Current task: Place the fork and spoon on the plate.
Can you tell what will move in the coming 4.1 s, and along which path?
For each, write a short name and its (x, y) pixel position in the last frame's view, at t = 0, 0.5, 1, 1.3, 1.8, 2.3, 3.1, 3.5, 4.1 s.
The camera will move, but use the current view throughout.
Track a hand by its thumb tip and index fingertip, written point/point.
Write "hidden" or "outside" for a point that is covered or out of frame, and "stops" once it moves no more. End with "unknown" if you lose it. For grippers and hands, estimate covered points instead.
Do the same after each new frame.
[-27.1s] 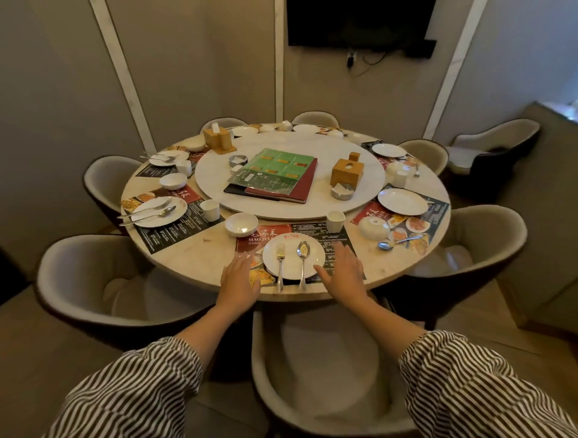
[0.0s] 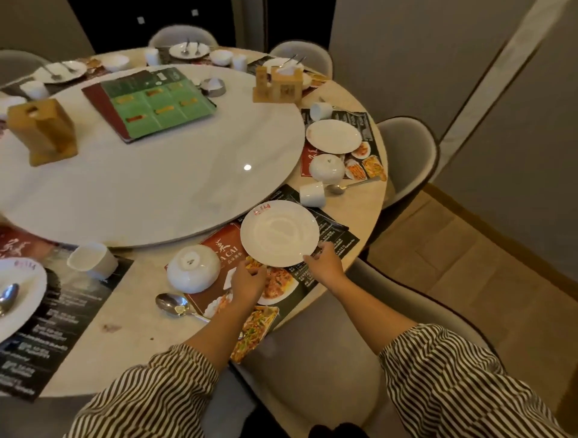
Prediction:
white plate with red logo: (279, 233) (278, 237) (283, 258) stops
metal spoon: (185, 310) (185, 310) (185, 310) (185, 310) (185, 310) (176, 306) (279, 276) stops
metal fork: (329, 219) (329, 219) (329, 219) (329, 219) (329, 219) (329, 219) (318, 219) (310, 232) (297, 255)
left hand: (267, 262)/(253, 259) (271, 264)/(255, 263) (279, 293)/(258, 283) (269, 291)/(247, 290) (213, 319)/(195, 325) (207, 322)/(204, 323) (297, 287)/(296, 286) (298, 285)/(287, 282) (299, 283)/(287, 281)
right hand: (304, 256)/(316, 246) (306, 254)/(312, 235) (316, 276)/(316, 252) (317, 270)/(324, 251) (323, 263)/(331, 255) (335, 246)/(335, 241) (325, 234)/(320, 225) (333, 240)/(322, 232) (320, 272)/(314, 261)

